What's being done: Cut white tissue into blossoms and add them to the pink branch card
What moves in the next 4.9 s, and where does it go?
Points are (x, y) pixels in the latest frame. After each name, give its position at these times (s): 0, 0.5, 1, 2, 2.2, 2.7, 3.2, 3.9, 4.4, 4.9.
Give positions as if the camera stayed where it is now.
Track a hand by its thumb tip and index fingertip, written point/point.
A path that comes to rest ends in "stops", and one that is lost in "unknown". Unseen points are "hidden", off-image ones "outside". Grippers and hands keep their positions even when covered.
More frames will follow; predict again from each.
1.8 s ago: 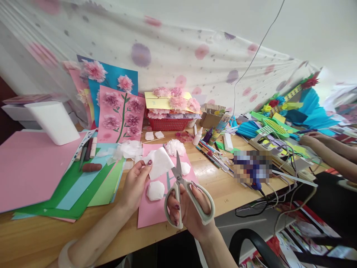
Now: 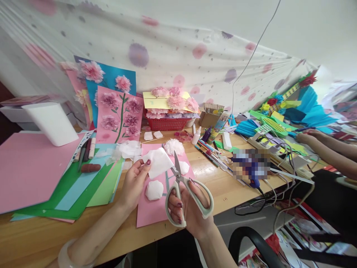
scissors with pale grey handles: (178, 177) (178, 178) (179, 180) (183, 182) (186, 181) (209, 169) (208, 173) stops
folded white tissue: (159, 162) (159, 162) (162, 164) (168, 170) (170, 173) (170, 174) (173, 180) (172, 184) (170, 184) (172, 179)
left hand: (153, 162)/(151, 166) (153, 162)/(152, 166) (154, 164)/(156, 162) (159, 168)/(163, 162) (162, 170)/(165, 165) (160, 171)/(163, 172) (166, 175)/(167, 176) (166, 180)/(166, 176) (163, 177)/(165, 171) (168, 182)/(165, 171)
right hand: (188, 180)/(179, 196) (187, 182)/(178, 197) (189, 183)/(178, 199) (192, 183)/(178, 200) (194, 180)/(180, 201) (211, 178)/(212, 175) (199, 176)/(193, 171) (181, 183)/(176, 181) (182, 186)/(177, 185) (175, 181)/(175, 180)

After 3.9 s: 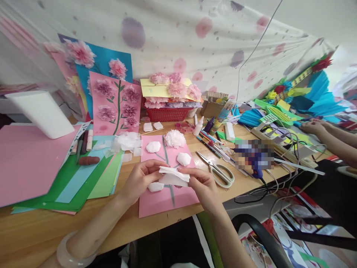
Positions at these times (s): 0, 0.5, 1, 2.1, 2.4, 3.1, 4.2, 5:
folded white tissue: (174, 176) (172, 176) (174, 171) (175, 179) (175, 177) (168, 164) (166, 165) (167, 160)
left hand: (167, 173)/(168, 169) (165, 170)/(166, 163) (170, 175)/(167, 163) (163, 177)/(168, 174) (162, 173)/(165, 166) (168, 169)/(173, 163) (166, 165)/(170, 167) (165, 163)/(167, 161)
right hand: (184, 175)/(179, 174) (185, 178)/(180, 177) (177, 173)/(177, 172) (188, 174)/(187, 176) (189, 174)/(187, 176) (182, 169)/(178, 169) (179, 171)/(174, 171) (170, 172)/(179, 166)

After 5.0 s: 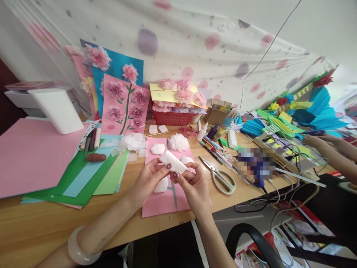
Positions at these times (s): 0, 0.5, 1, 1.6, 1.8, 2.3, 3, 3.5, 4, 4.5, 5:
scissors with pale grey handles: (213, 170) (213, 171) (212, 169) (186, 185) (186, 185) (187, 183) (185, 187) (187, 192) (189, 193) (189, 191) (219, 172)
folded white tissue: (173, 162) (162, 155) (157, 152) (157, 151) (158, 152) (165, 157) (171, 163) (172, 165) (179, 172) stops
left hand: (171, 165)/(173, 162) (158, 158)/(159, 155) (154, 157)/(155, 153) (152, 157)/(152, 153) (153, 158)/(152, 154) (161, 160)/(159, 157) (169, 164)/(158, 157) (169, 165)/(159, 157) (176, 171)/(166, 162) (174, 172)/(162, 162) (171, 170)/(165, 157)
right hand: (176, 174)/(184, 169) (216, 177)/(216, 175) (224, 180)/(226, 183) (218, 186)/(179, 189) (221, 182)/(179, 189) (215, 184)/(178, 188) (196, 190)/(178, 199) (193, 193)/(179, 201) (209, 194)/(181, 214) (200, 190)/(178, 190) (221, 179)/(221, 172)

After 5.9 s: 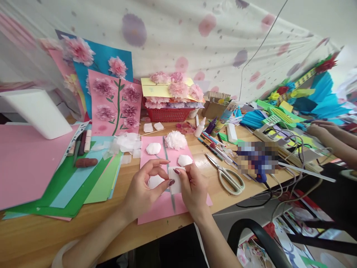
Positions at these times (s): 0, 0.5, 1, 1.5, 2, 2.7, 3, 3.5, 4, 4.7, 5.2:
scissors with pale grey handles: (218, 168) (218, 168) (218, 168) (218, 168) (218, 168) (218, 170) (218, 168) (177, 200) (179, 190) (185, 191) (181, 191)
folded white tissue: (175, 179) (170, 176) (172, 184) (175, 182) (175, 171) (157, 159) (155, 158) (155, 157) (156, 159) (168, 168) (168, 169)
left hand: (173, 180)/(168, 164) (170, 176)/(169, 168) (166, 179)/(175, 178) (165, 180)/(179, 181) (169, 181)/(171, 166) (153, 165)/(156, 163) (152, 165)/(154, 163) (151, 165)/(152, 163) (151, 164)/(151, 163) (161, 170)/(161, 176) (161, 170)/(160, 180)
right hand: (178, 169)/(181, 180) (174, 179)/(172, 184) (173, 180)/(165, 178) (183, 179)/(172, 171) (178, 177)/(178, 176) (225, 178)/(225, 173) (229, 177)/(229, 180) (213, 199)/(179, 224) (205, 187)/(175, 212) (210, 192)/(179, 213) (191, 197)/(178, 225)

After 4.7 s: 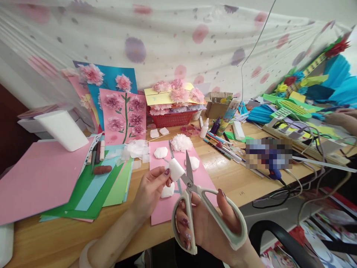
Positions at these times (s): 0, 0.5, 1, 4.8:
scissors with pale grey handles: (190, 187) (188, 189) (220, 164) (220, 168)
left hand: (168, 171)/(169, 176) (169, 171)/(168, 180) (171, 173)/(174, 168) (143, 139)/(148, 139)
right hand: (216, 188)/(187, 210) (198, 194)/(189, 222) (226, 173)/(228, 172) unknown

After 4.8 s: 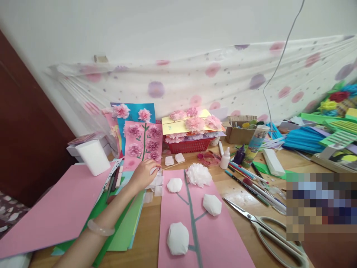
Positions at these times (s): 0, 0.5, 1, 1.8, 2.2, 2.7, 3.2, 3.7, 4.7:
folded white tissue: hidden hidden hidden hidden hidden (179, 194) (177, 198) (178, 200) (187, 198)
small pink stapler: hidden hidden hidden hidden (169, 154) (170, 189) (169, 191) (169, 195) (159, 195)
left hand: (156, 167)/(162, 168) (167, 160)/(172, 158) (168, 160)/(172, 157) (168, 160)/(173, 157) (164, 159)/(165, 153) (178, 201)/(179, 196) (174, 199)/(175, 197) (172, 200)/(171, 204) (164, 193)/(163, 198)

